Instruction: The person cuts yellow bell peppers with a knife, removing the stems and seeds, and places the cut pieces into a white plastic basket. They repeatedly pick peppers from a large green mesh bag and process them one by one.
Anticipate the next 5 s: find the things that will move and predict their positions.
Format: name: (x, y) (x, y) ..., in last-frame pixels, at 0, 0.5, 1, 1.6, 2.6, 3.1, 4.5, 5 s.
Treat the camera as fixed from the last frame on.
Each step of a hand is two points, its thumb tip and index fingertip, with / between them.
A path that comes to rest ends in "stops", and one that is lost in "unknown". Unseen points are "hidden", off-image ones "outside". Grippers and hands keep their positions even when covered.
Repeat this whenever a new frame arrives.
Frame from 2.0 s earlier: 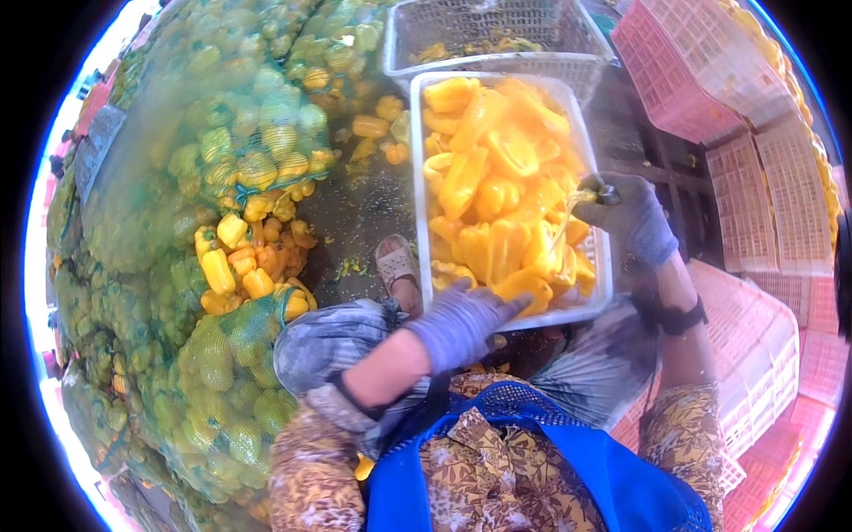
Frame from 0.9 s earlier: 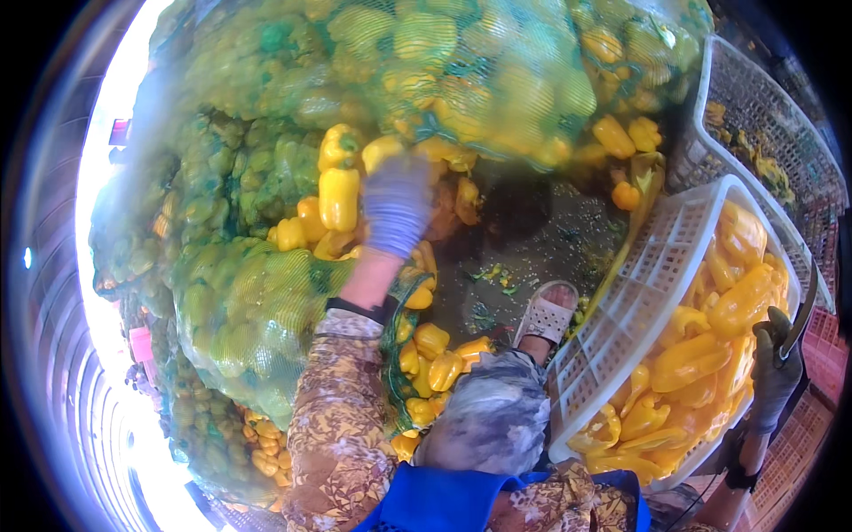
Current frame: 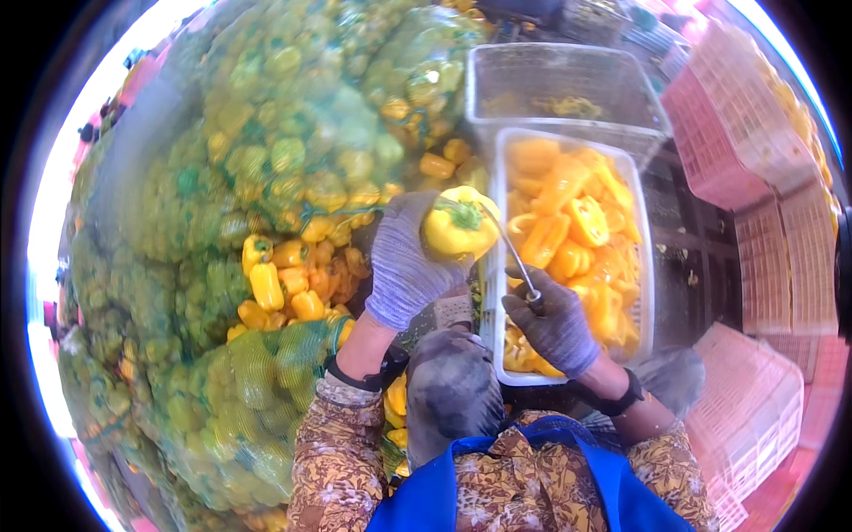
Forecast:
curved knife: (514, 255) (595, 285) (574, 340) (568, 324) (606, 310) (541, 330) (712, 249) (663, 210)
pale yellow bell pepper: (459, 226) (617, 287) (579, 291) (594, 313) (581, 313) (566, 317) (640, 343) (638, 333)
left hand: (463, 250)/(438, 199) (588, 304)/(596, 259) (575, 307)/(567, 274) (590, 321)/(582, 279) (579, 330)/(576, 292) (587, 341)/(570, 305) (615, 363)/(640, 330) (396, 284)/(398, 249)
right hand: (507, 306)/(512, 273) (576, 330)/(582, 315) (567, 371)/(561, 374) (596, 340)/(601, 305) (588, 332)/(592, 311) (578, 347)/(578, 299) (686, 267)/(687, 258) (697, 196)/(685, 186)

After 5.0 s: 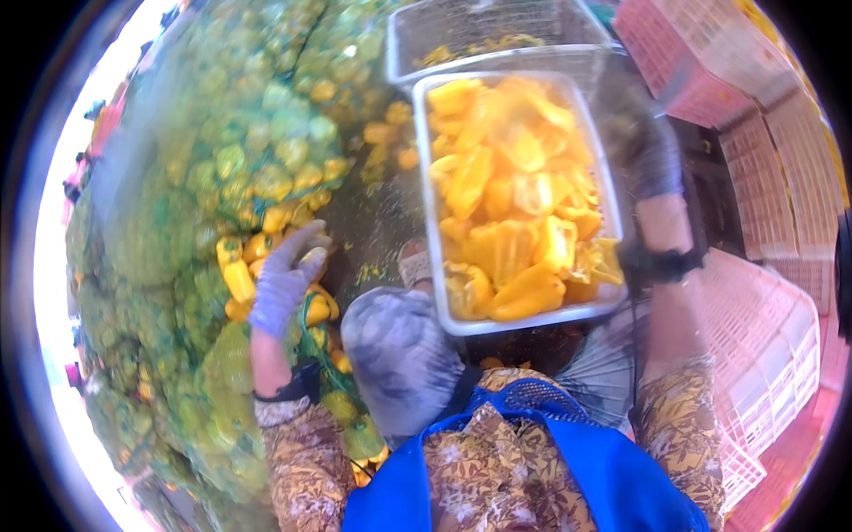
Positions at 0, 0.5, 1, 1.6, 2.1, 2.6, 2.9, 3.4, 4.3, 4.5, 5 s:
curved knife: (589, 117) (496, 91) (475, 104) (450, 120) (473, 247) (521, 241) (529, 276) (497, 232) (560, 162) (620, 92) (665, 78)
long orange-yellow pepper: hidden hidden hidden (332, 230) (404, 214) (529, 263) (481, 233) (524, 200) (520, 170) (514, 195) (447, 232)
left hand: (321, 256)/(319, 223) (401, 358)/(397, 344) (415, 348)/(412, 338) (332, 244)/(314, 211) (411, 237)/(378, 177) (520, 272)/(507, 228) (467, 232)/(446, 193) (521, 221)/(520, 151) (528, 206)/(519, 171) (531, 226)/(518, 188) (458, 261)/(435, 210)
right hand: (628, 93)/(614, 87) (491, 140)/(496, 129) (443, 88)/(443, 71) (451, 167)/(448, 150) (486, 292)/(486, 259) (527, 288)/(530, 280) (530, 320)/(529, 322) (548, 221)/(530, 196) (543, 165)/(548, 151) (579, 126)/(580, 131) (619, 83)/(601, 83)

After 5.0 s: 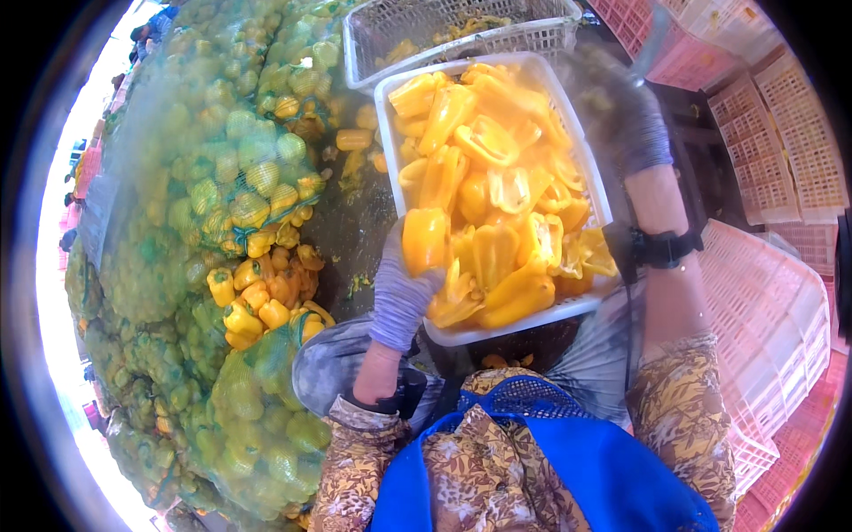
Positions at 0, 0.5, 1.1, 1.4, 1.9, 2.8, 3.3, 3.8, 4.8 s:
curved knife: (650, 47) (584, 87) (598, 92) (591, 98) (524, 295) (431, 266) (507, 245) (530, 251) (500, 228)
long orange-yellow pepper: (425, 241) (453, 269) stops
lobed yellow bell pepper: hidden hidden hidden hidden (366, 351) (331, 271) (478, 257) (463, 221) (499, 265)
left hand: (440, 268)/(412, 216) (451, 278)/(427, 239) (466, 265)/(459, 230) (365, 265)/(357, 234) (385, 359)/(380, 348) (342, 296)/(287, 262) (482, 275)/(459, 228) (472, 250)/(441, 194) (522, 302)/(499, 222)
right hand: (596, 57)/(577, 58) (547, 129)/(547, 116) (565, 148)/(564, 129) (568, 157)/(564, 138) (536, 289)/(516, 269) (444, 313)/(436, 277) (518, 288)/(516, 278) (536, 300)/(536, 302) (533, 263)/(532, 232)

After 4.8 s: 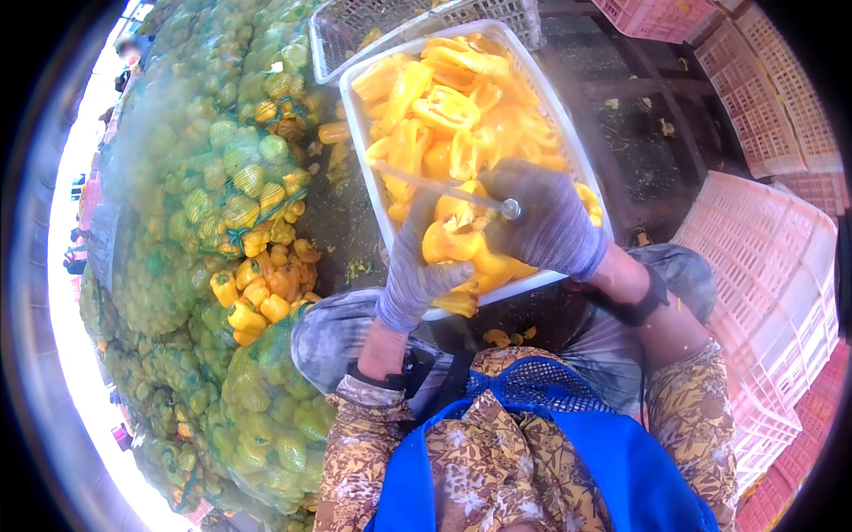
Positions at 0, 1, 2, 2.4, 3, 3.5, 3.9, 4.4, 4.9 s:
curved knife: (450, 192) (479, 147) (435, 222) (397, 122) outside (492, 33) (478, 45) (457, 63) (410, 114)
lobed yellow bell pepper: (457, 230) (437, 246) (404, 185) (390, 77) (326, 34) (368, 76) (367, 91) stops
round yellow bell pepper: (276, 309) (276, 309) (276, 309) (276, 309) (276, 309) (276, 309) (276, 309) (272, 303) (268, 286)
left hand: (478, 265)/(452, 187) (436, 277)/(452, 228) (447, 221)/(410, 177) (416, 119)/(406, 96) (359, 50)/(347, 41) (382, 137)/(388, 84) (332, 182)/(320, 161) (298, 297)/(275, 300) (291, 278)/(271, 281)
right hand: (490, 224)/(485, 191) (481, 137)/(482, 119) (490, 217)/(465, 182) (459, 98)/(430, 58) outside (501, 41)/(499, 33) (478, 68)/(473, 58) (468, 82)/(458, 71) (436, 151)/(425, 139)

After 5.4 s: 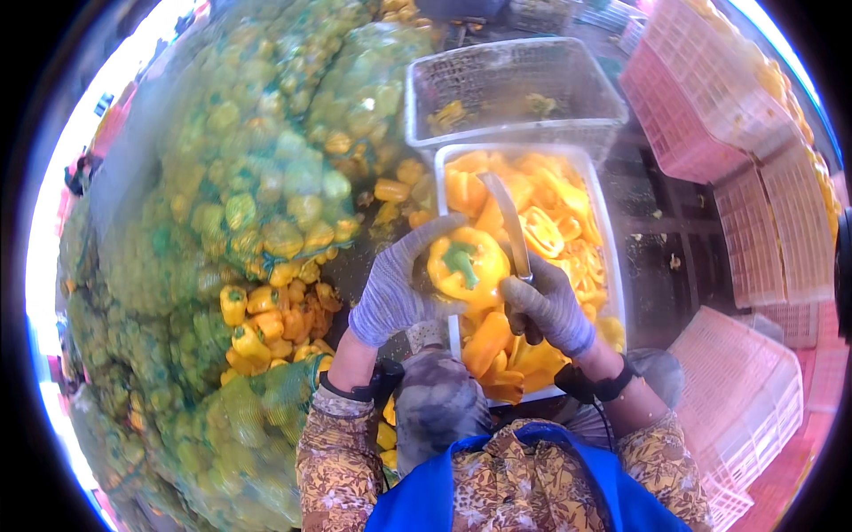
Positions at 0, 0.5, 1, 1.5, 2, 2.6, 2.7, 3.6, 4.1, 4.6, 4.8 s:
curved knife: (511, 229) (544, 268) (508, 253) (513, 293) (491, 285) (503, 240) (506, 239) (506, 244) (491, 268) (513, 253) (533, 240)
round yellow bell pepper: (467, 267) (500, 233) (511, 236) (502, 221) (529, 257) (531, 252) (534, 251) (546, 243) (535, 247) (538, 245) (544, 245)
left hand: (473, 304)/(450, 214) (498, 257)/(466, 194) (501, 250)/(483, 198) (492, 244)/(483, 192) (527, 292)/(527, 225) (526, 280)/(517, 215) (527, 287)/(521, 215) (539, 283)/(538, 225) (539, 277)/(522, 236) (533, 287)/(530, 219) (532, 285)/(539, 219)
right hand: (503, 286)/(499, 250) (531, 290)/(546, 238) (523, 289)/(534, 253) (522, 324)/(526, 319) (543, 287)/(518, 258) (532, 290)/(529, 230) (530, 286)/(535, 225) (539, 284)/(546, 224) (530, 271)/(536, 230) (531, 274)/(540, 244) (540, 270)/(544, 234)

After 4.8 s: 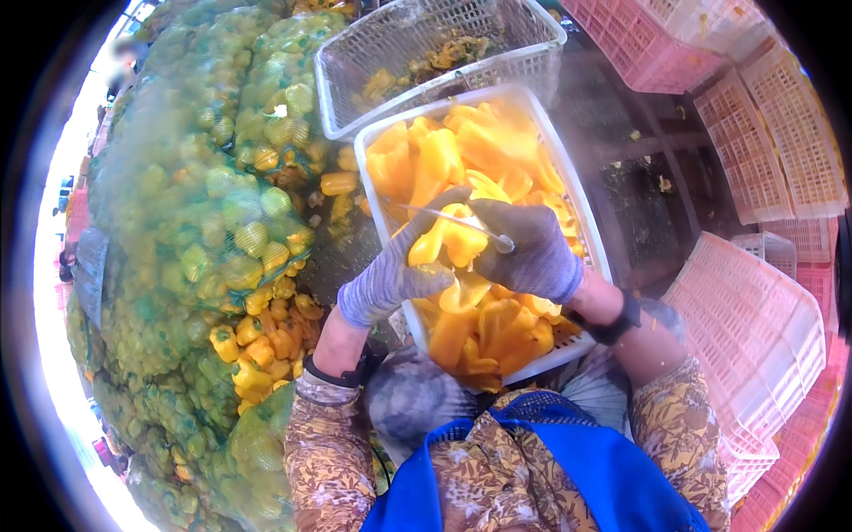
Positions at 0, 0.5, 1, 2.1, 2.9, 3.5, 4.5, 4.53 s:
curved knife: (455, 221) (458, 225) (502, 189) (514, 95) (503, 79) (515, 68) (526, 50) (521, 48)
round yellow bell pepper: (449, 238) (456, 232) (470, 199) (475, 134) (463, 113) (470, 102) (450, 104) (438, 101)
left hand: (458, 280)/(462, 191) (474, 264)/(457, 193) (493, 237)/(458, 159) (479, 167)/(470, 123) (465, 123)/(463, 99) (458, 104)/(460, 95) (457, 106)/(448, 92) (453, 104)/(444, 90)
right hand: (473, 253)/(467, 210) (482, 248)/(464, 190) (494, 211)/(493, 168) (500, 148)/(497, 120) (481, 129)/(477, 93) (489, 117)/(485, 108) (488, 79)/(489, 72) (486, 76)/(487, 65)

